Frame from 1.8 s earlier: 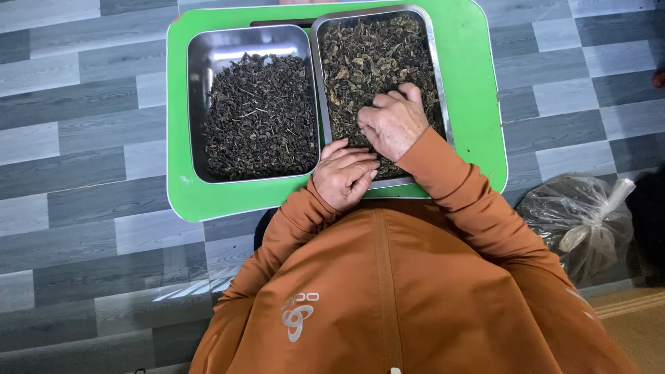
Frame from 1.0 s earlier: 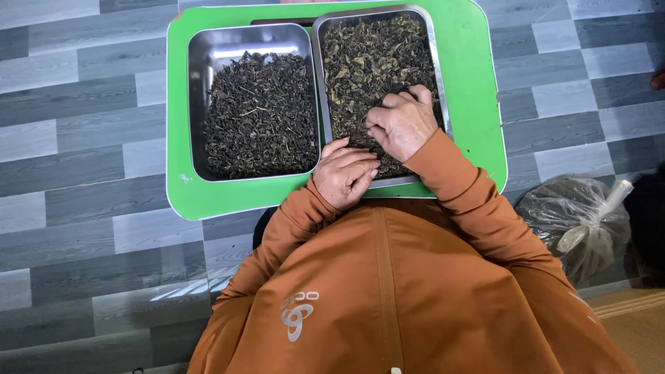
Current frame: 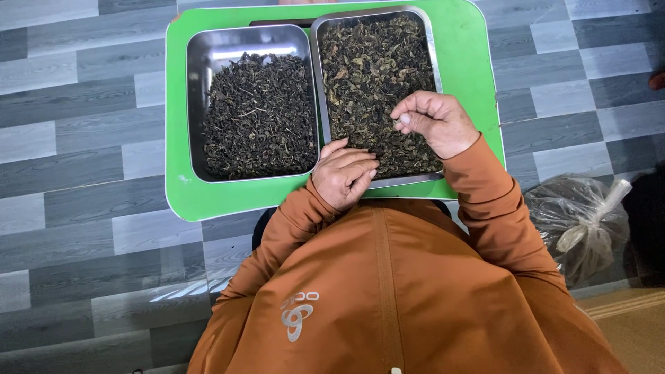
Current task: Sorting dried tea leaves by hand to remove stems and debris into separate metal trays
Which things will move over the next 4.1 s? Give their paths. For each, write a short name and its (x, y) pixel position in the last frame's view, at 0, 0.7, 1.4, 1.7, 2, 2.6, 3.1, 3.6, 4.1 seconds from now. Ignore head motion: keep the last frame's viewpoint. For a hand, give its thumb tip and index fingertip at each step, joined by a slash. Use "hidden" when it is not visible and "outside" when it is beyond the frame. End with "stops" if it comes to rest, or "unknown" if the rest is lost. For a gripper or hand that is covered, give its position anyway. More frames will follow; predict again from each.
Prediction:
small dark dried tea leaf: (398, 122) (350, 135) hidden hidden hidden hidden hidden hidden hidden
right hand: (403, 116)/(396, 114) (352, 139)/(357, 132) (392, 114)/(382, 112) (395, 115)/(385, 109) (398, 118)/(391, 108) (397, 130)/(393, 118) (392, 122)/(389, 126) (381, 129)/(381, 125) (373, 120)/(374, 118)

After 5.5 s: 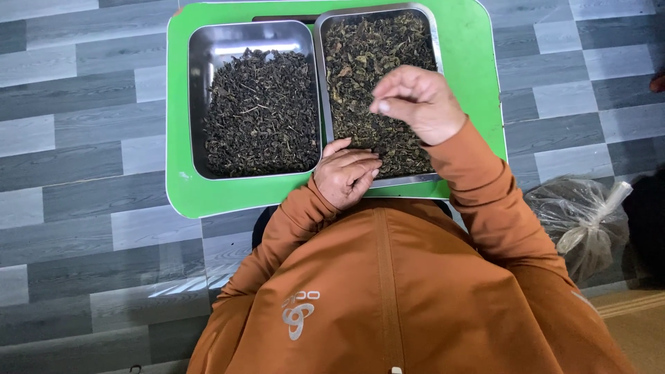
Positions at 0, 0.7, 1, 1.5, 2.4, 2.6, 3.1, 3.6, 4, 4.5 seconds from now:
small dark dried tea leaf: hidden hidden hidden hidden (392, 113) (403, 110) (372, 103) (301, 127) hidden hidden
right hand: (379, 107)/(377, 93) (350, 91)/(344, 93) (386, 119)/(388, 109) (390, 124)/(390, 122) (397, 116)/(392, 105) (409, 112)/(402, 105) (376, 98)/(370, 98) (305, 121)/(306, 127) (387, 105)/(389, 112) (395, 114)/(393, 113)

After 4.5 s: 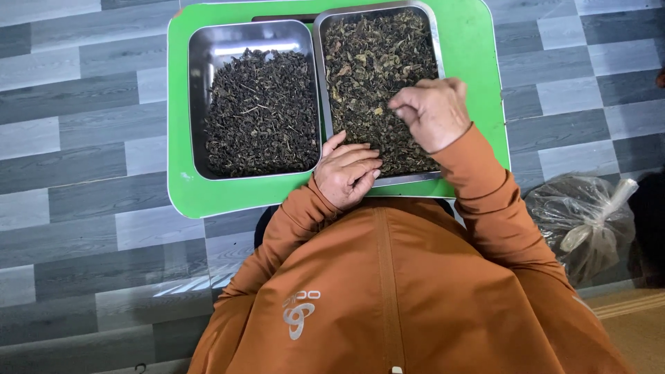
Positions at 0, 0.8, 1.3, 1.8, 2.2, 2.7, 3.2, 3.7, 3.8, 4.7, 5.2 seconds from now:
left hand: (378, 169)/(380, 164) (393, 166)/(391, 133) (391, 164)/(389, 138) (386, 159)/(387, 147) (379, 147)/(386, 134) (364, 139)/(386, 131) (387, 155)/(386, 129) (389, 167)/(382, 143) (388, 167)/(381, 143) (381, 163)/(349, 113) (381, 163)/(355, 115)
right hand: (395, 110)/(393, 109) (396, 151)/(400, 142) (405, 139)/(410, 131) (428, 125)/(419, 126) (435, 123)/(434, 118) (422, 139)/(423, 130) (427, 129)/(420, 128) (423, 139)/(417, 134) (420, 141)/(412, 136) (386, 141)/(377, 126) (392, 147)/(383, 137)

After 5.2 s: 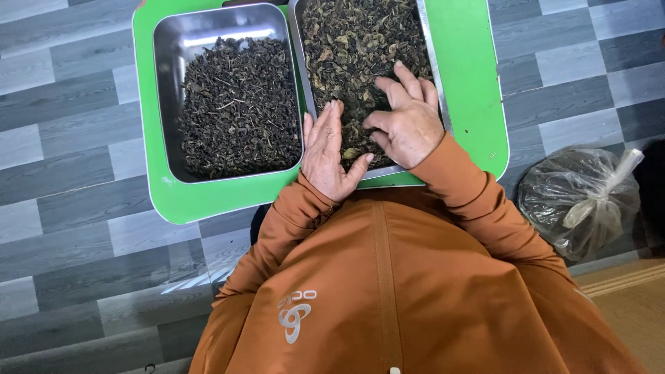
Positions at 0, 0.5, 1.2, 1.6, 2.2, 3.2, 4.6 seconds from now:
small dark dried tea leaf: hidden hidden hidden (399, 95) (411, 108) (397, 109) hidden
left hand: (369, 156)/(338, 106) (369, 156)/(333, 104) (367, 155)/(334, 103) (366, 155)/(338, 106) (369, 155)/(344, 105) (367, 157)/(348, 109) (364, 159)/(364, 155)
right hand: (381, 137)/(371, 128) (378, 130)/(361, 114) (377, 119)/(365, 107) (402, 99)/(399, 92) (414, 116)/(411, 103) (399, 116)/(396, 101) (373, 127)/(369, 121)

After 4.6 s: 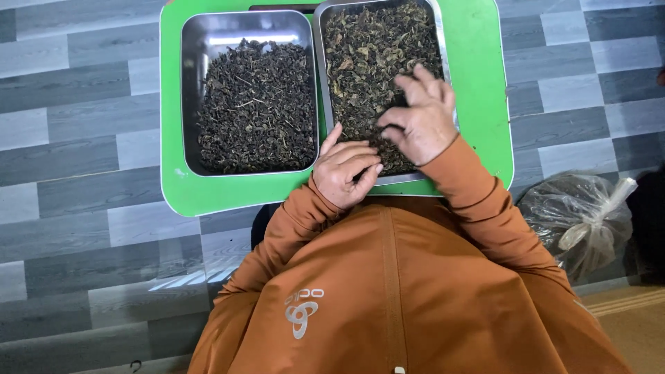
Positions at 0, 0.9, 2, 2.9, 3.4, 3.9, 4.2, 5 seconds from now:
left hand: (376, 164)/(376, 160) (387, 172)/(351, 113) (386, 172)/(357, 115) (377, 256)/(368, 267) (358, 316)/(343, 330) (347, 315)/(311, 293) outside/(307, 364) outside
right hand: (385, 134)/(382, 128) (406, 126)/(405, 119) (397, 125)/(397, 126) (393, 132)/(392, 125) (392, 132)/(392, 123) (399, 138)/(394, 125) (396, 135)/(393, 125) (379, 150)/(379, 142)

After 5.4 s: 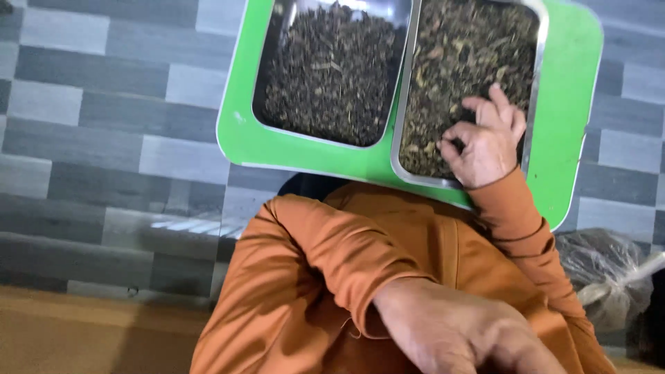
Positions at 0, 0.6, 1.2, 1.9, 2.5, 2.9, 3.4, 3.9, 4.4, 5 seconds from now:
small dark dried tea leaf: hidden hidden hidden (462, 127) (489, 126) (489, 135) hidden hidden hidden hidden
left hand: (415, 373)/(503, 349) (381, 362)/(427, 343) outside/(390, 354) outside (427, 253)/(451, 243) (452, 160)/(461, 140) (427, 131)/(438, 116) (419, 164)/(428, 165) (415, 167)/(425, 160) (404, 124)/(412, 101)
right hand: (442, 142)/(448, 138) (440, 144)/(445, 140) (453, 138)/(457, 132) (463, 134)/(468, 128) (492, 129)/(495, 118) (502, 135)/(499, 120) (480, 141)/(482, 136) (460, 152)/(456, 139) (463, 147)/(465, 132) (463, 143)/(468, 139)

